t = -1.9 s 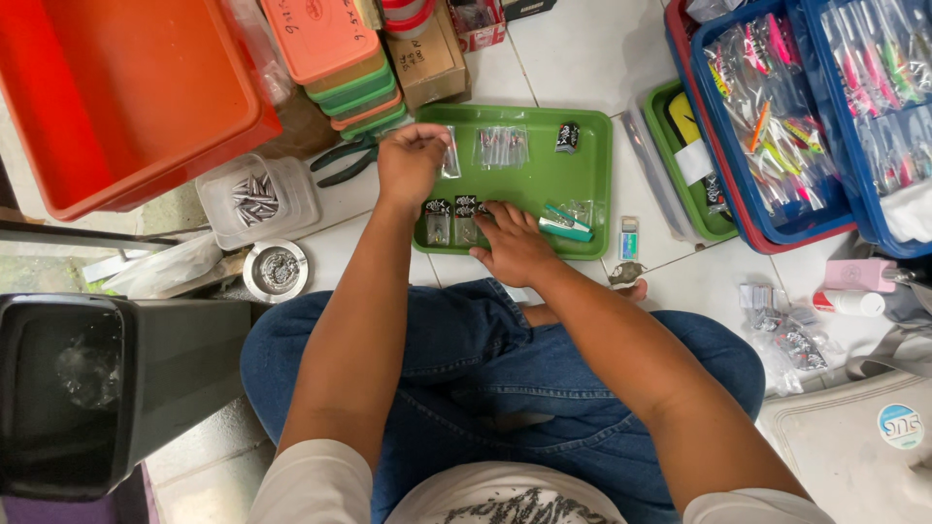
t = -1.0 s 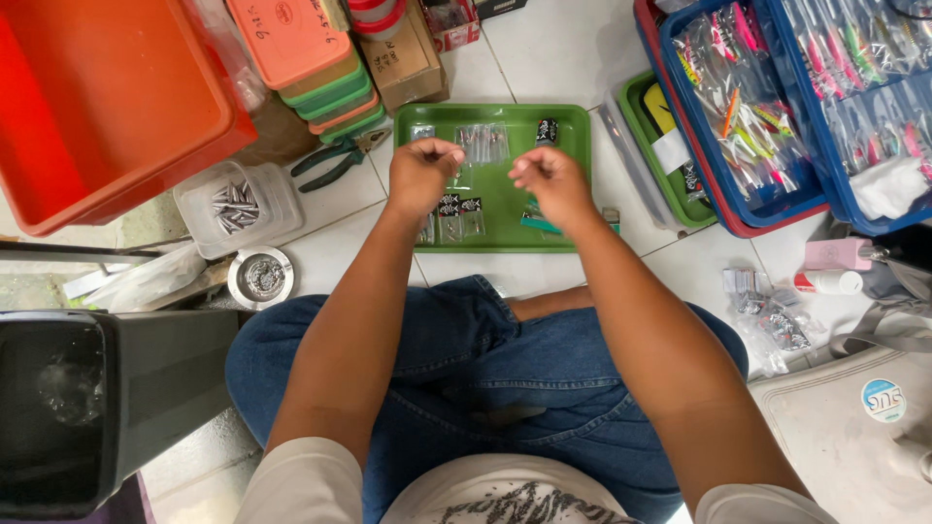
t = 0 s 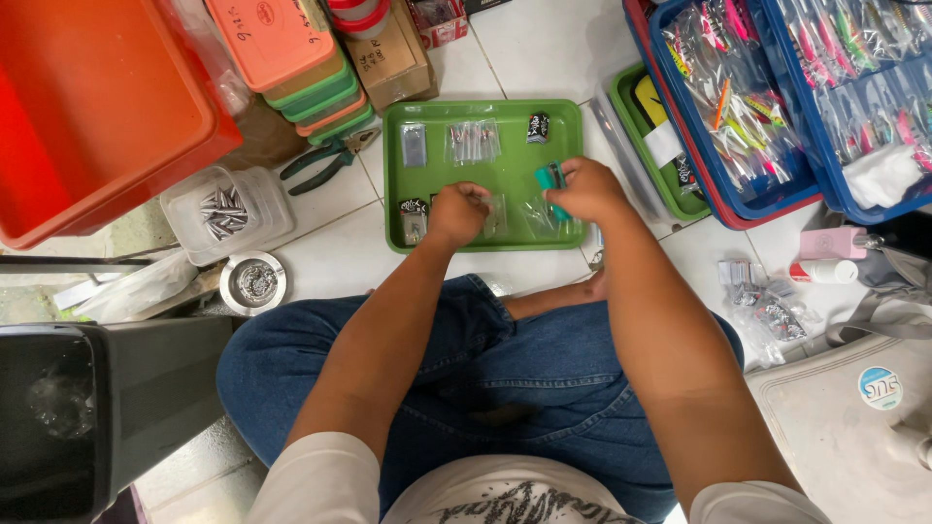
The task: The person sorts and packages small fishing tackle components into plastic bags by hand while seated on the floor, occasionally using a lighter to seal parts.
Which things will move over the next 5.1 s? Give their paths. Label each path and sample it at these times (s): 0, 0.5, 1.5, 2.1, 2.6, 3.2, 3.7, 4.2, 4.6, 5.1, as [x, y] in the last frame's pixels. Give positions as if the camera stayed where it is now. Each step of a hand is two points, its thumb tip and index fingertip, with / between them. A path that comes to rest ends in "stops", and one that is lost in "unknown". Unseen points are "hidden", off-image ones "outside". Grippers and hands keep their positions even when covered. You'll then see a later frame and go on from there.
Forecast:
teal stapler: [552, 189] [577, 172] [509, 203] [507, 202] [513, 210] stops
small clear tackle bag: [495, 214] [539, 217] hidden hidden hidden hidden hidden hidden hidden hidden
small clear tackle bag: hidden hidden hidden hidden hidden [490, 140] [490, 140] [493, 143] [502, 172] [485, 156]
left hand: [487, 211]/[491, 201] [522, 218]/[524, 211] [469, 159]/[471, 149] [446, 158]/[451, 151] [423, 140]/[435, 140] [427, 145]/[438, 149] [436, 151]/[446, 154] [460, 155]/[463, 151] [489, 182]/[496, 179] [482, 166]/[479, 149]
right hand: [543, 197]/[562, 175] [567, 178]/[584, 160] [503, 220]/[521, 207] [503, 224]/[525, 200] [517, 191]/[529, 186] [500, 157]/[506, 151] [496, 154]/[503, 146] [515, 154]/[508, 148] [520, 158]/[514, 150] [528, 131]/[540, 134]

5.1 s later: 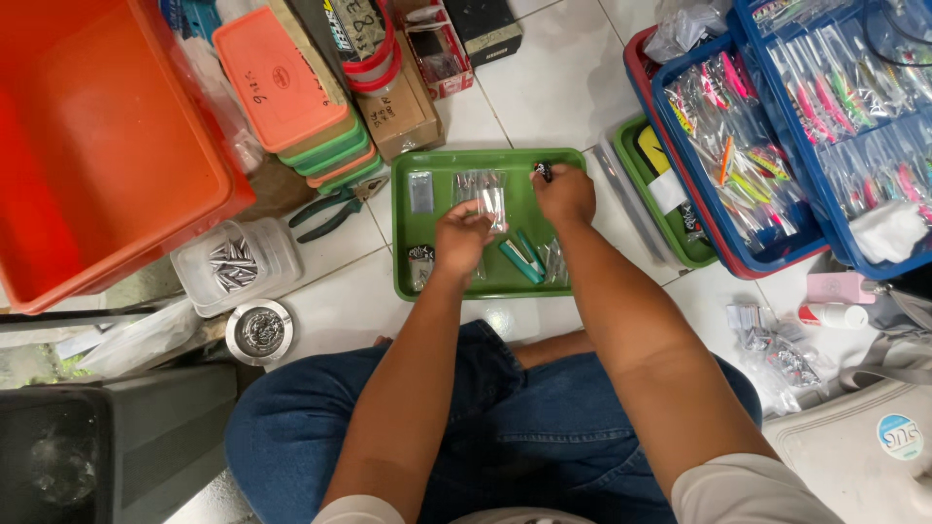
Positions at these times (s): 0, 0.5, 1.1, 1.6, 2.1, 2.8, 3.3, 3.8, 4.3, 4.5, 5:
small clear tackle bag: [492, 208] [486, 209] [515, 214] [510, 219] [513, 221] [516, 220] [502, 214] stops
black printed header card: [542, 170] [543, 171] [534, 188] [515, 200] [517, 201] [519, 199] [502, 191] stops
left hand: [490, 218]/[486, 201] [482, 215]/[484, 202] [509, 209]/[513, 203] [509, 214]/[500, 198] [514, 213]/[510, 202] [513, 212]/[509, 202] [492, 193]/[495, 189] [495, 191]/[495, 189] [494, 192]/[495, 191] [497, 195]/[498, 192] [498, 199]/[500, 195]
right hand: [532, 180]/[543, 182] [551, 174]/[553, 170] [540, 192]/[541, 180] [527, 199]/[523, 189] [529, 198]/[525, 192] [529, 197]/[524, 192] [509, 211]/[514, 198] [509, 209]/[512, 199] [508, 207]/[515, 193] [512, 199]/[518, 191] [510, 199]/[513, 195]

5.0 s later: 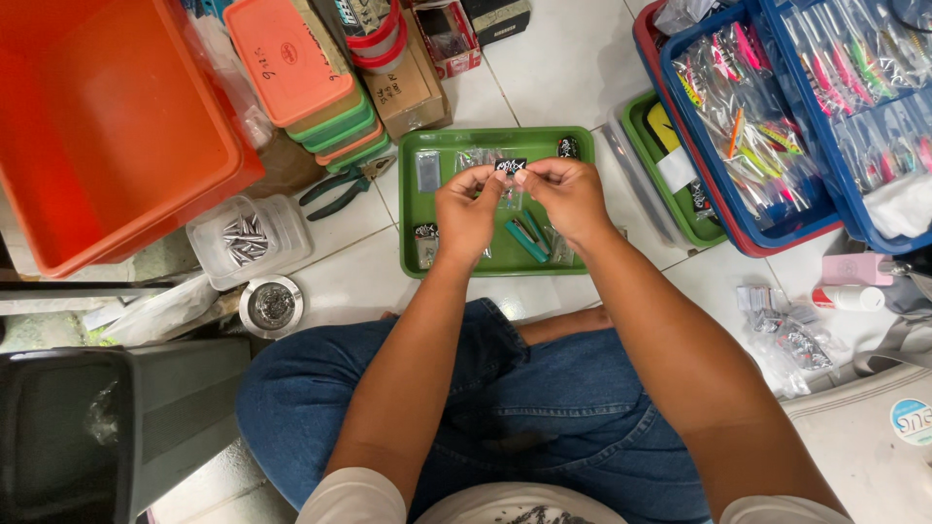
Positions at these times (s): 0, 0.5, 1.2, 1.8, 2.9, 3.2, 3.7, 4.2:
teal stapler: [527, 237] [529, 242] [545, 185] [531, 201] [527, 203] [530, 206] [528, 207] [563, 168]
small clear tackle bag: [510, 191] [487, 182] [479, 180] [499, 203] [499, 207] [496, 214] [495, 209] [468, 180]
black printed header card: [510, 166] [487, 158] [480, 163] [511, 192] [514, 196] [513, 203] [509, 201] [470, 167]
left hand: [503, 173]/[505, 169] [481, 166]/[483, 162] [470, 170]/[471, 167] [498, 195]/[503, 193] [503, 204]/[508, 198] [512, 226]/[510, 205] [504, 222]/[506, 201] [474, 178]/[470, 172]
right hand: [516, 174]/[519, 169] [528, 226]/[532, 207] [541, 198]/[538, 181] [534, 219]/[526, 187] [526, 218]/[521, 193] [527, 222]/[522, 199] [521, 226]/[520, 197] [564, 179]/[564, 152]

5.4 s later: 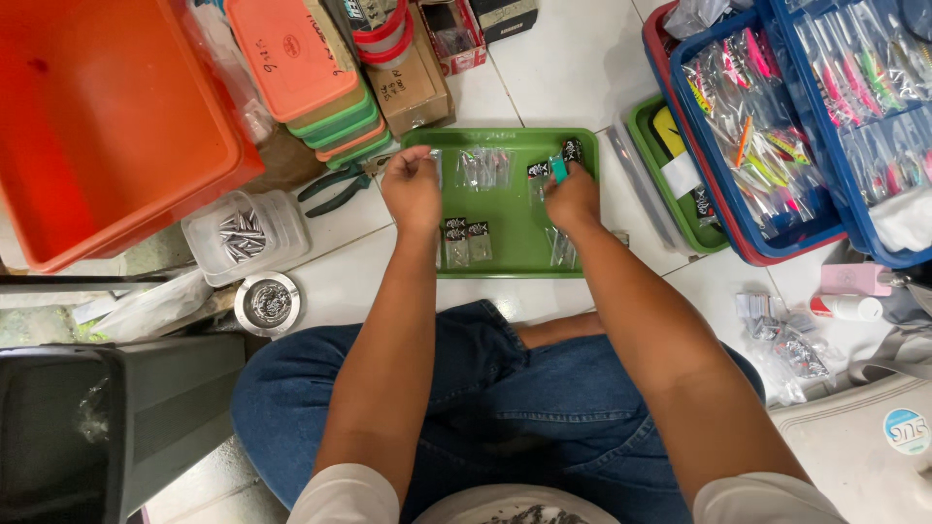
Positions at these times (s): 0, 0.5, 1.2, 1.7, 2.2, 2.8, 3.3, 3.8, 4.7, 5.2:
teal stapler: [559, 170] [533, 173] [472, 184] [530, 165] [529, 213] [574, 151] [611, 135] [574, 170] stops
small clear tackle bag: [539, 189] [527, 172] [527, 172] [527, 172] [527, 172] [527, 172] [527, 172] hidden hidden hidden
black printed header card: [537, 170] [530, 153] stops
small clear tackle bag: hidden hidden [463, 164] [494, 180] [489, 187] [488, 181] [497, 179] [520, 192] [524, 194] [523, 199]
black printed header card: hidden hidden hidden hidden hidden hidden [577, 131] [536, 172] stops
left hand: [428, 162]/[431, 150] [439, 162]/[442, 151] [438, 164]/[441, 154] [498, 189]/[500, 181] [488, 181]/[490, 173] [485, 177]/[489, 167] [491, 174]/[499, 167] [516, 185]/[520, 177] [514, 193]/[521, 178] [523, 186]/[523, 175]
right hand: [550, 187]/[553, 183] [535, 185]/[539, 172] [485, 177]/[478, 176] [515, 170]/[519, 170] [526, 234]/[540, 224] [568, 165]/[584, 163] [585, 138]/[584, 140] [546, 178]/[548, 170] [549, 180]/[548, 175] [547, 183]/[545, 179]

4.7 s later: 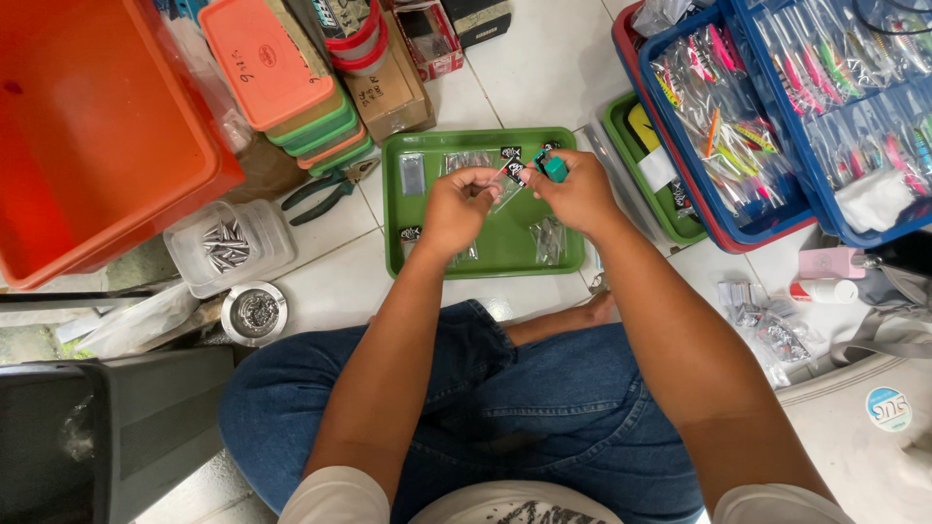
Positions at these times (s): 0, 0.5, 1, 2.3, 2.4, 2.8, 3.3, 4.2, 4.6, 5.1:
left hand: [495, 191]/[501, 176] [502, 184]/[503, 173] [503, 182]/[502, 176] [484, 173]/[489, 170] stops
right hand: [527, 177]/[526, 172] [525, 180]/[524, 176] [523, 179]/[523, 174] [514, 184]/[515, 178] [508, 193]/[510, 186] [512, 178]/[513, 179] stops

